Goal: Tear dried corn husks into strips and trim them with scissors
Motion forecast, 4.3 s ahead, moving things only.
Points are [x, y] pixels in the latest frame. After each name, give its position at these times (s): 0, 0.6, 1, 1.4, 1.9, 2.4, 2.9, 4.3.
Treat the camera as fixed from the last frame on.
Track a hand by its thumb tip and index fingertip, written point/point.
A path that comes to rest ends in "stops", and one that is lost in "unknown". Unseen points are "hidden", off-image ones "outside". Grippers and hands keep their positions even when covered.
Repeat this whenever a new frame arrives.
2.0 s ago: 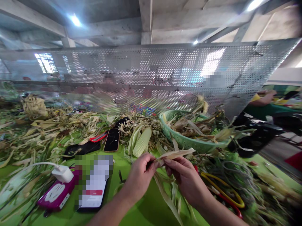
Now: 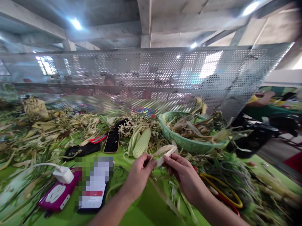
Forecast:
left hand: [157, 159]/[156, 164] [157, 160]/[155, 165] [155, 162]/[156, 165] [157, 161]/[159, 164] [156, 159]/[157, 165] [157, 161]/[156, 166] [156, 160]/[156, 165] [157, 168]/[159, 169]

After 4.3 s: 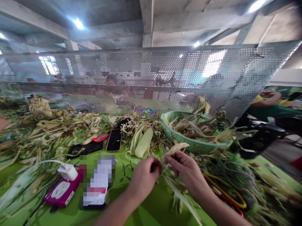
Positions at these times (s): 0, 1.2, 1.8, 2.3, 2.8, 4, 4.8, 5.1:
bunch of corn husk strips: [163, 163] [169, 166] [160, 157] [159, 157] [160, 157] [161, 156] [155, 168] [162, 177]
left hand: [160, 167]/[162, 168] [162, 170]/[164, 172] [156, 157]/[154, 160] [161, 162]/[160, 164] [159, 164]/[158, 167] [161, 161]/[160, 164] [159, 170]/[157, 174] [166, 180]/[162, 175]
right hand: [165, 156]/[168, 162] [172, 151]/[171, 159] [164, 163]/[164, 167] [166, 160]/[166, 163] [164, 164]/[165, 168] [167, 160]/[165, 163] [178, 175]/[180, 169] [178, 180]/[174, 178]

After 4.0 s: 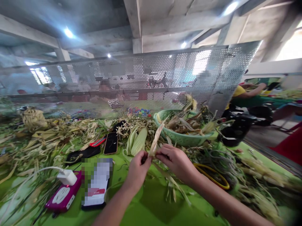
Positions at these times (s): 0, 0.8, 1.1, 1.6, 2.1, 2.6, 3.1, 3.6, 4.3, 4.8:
bunch of corn husk strips: [152, 152] [147, 163] [154, 171] [156, 171] [164, 176] [167, 179] [157, 175] [154, 177] [152, 175] [152, 175]
left hand: [152, 157]/[152, 159] [151, 165]/[151, 169] [157, 172]/[154, 169] [158, 174]/[155, 167] [168, 184]/[167, 175] [170, 187]/[167, 179] [160, 179]/[160, 172] [158, 177]/[155, 173] [155, 177]/[153, 173] [156, 177]/[153, 176]
right hand: [158, 155]/[157, 158] [167, 167]/[169, 161] [166, 171]/[165, 170] [163, 180]/[164, 176] [170, 170]/[170, 170] [186, 161]/[185, 161] [165, 178]/[166, 173] [164, 187]/[163, 179] [163, 182]/[164, 176] [162, 182]/[163, 176]

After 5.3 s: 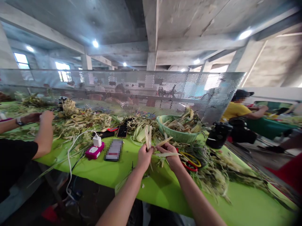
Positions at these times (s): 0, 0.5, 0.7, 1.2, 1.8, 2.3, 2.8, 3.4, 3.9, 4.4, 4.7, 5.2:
left hand: [153, 148]/[153, 147] [155, 150]/[155, 148] [157, 150]/[157, 149] [153, 148]/[153, 148] [157, 151]/[156, 150] [148, 144]/[146, 144] [154, 148]/[154, 149] [156, 149]/[155, 148] [155, 149]/[156, 148] [157, 149]/[158, 147] [156, 149]/[156, 149] [154, 148]/[154, 148]
right hand: [157, 147]/[157, 146] [159, 145]/[160, 145] [163, 143]/[164, 144] [160, 144]/[159, 145] [163, 142]/[163, 143] [154, 148]/[154, 150] [157, 146]/[158, 146] [158, 146]/[160, 146] [158, 145]/[159, 146] [164, 141]/[165, 148] [170, 139]/[170, 147] [156, 147]/[158, 148]

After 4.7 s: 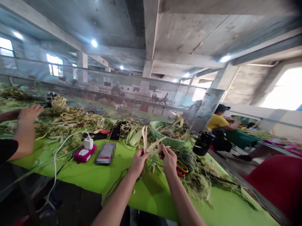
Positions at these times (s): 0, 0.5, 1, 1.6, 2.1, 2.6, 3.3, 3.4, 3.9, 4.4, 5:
bunch of corn husk strips: [148, 149] [146, 148] [150, 148] [143, 143] [151, 149] [147, 149] [153, 149] [152, 151] [152, 151] [143, 145] [147, 150]
left hand: [149, 153]/[149, 153] [147, 152]/[147, 153] [151, 154]/[151, 154] [142, 148]/[142, 150] [145, 153]/[146, 153] [146, 151]/[146, 154] [149, 154]/[151, 155] [150, 155]/[152, 156] [151, 155]/[152, 157] [144, 149]/[144, 150] [148, 151]/[148, 152]
right hand: [162, 145]/[162, 152] [150, 152]/[151, 153] [153, 149]/[155, 154] [149, 155]/[146, 163] [152, 150]/[152, 150] [146, 156]/[145, 155] [151, 150]/[148, 153] [152, 150]/[150, 152] [151, 150]/[150, 152] [146, 154]/[146, 154] [149, 153]/[148, 152]

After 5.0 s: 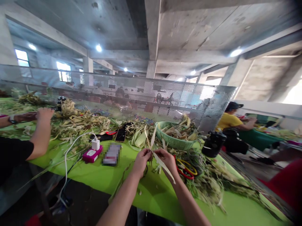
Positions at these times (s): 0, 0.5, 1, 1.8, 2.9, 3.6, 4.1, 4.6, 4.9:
bunch of corn husk strips: [152, 151] [150, 150] [152, 150] [153, 152] [153, 149] [154, 148] [153, 141] [151, 144] [150, 145]
left hand: [153, 152]/[153, 153] [151, 152]/[151, 153] [151, 150]/[151, 154] [153, 151]/[155, 153] [153, 153]/[153, 156] [152, 151]/[152, 154] [152, 144]/[152, 146] stops
right hand: [155, 154]/[153, 153] [151, 156]/[151, 153] [160, 149]/[160, 149] [154, 153]/[155, 152] [155, 152]/[154, 152] [153, 149]/[155, 153] [152, 143]/[152, 144] [152, 145]/[152, 147] [152, 145]/[151, 148]

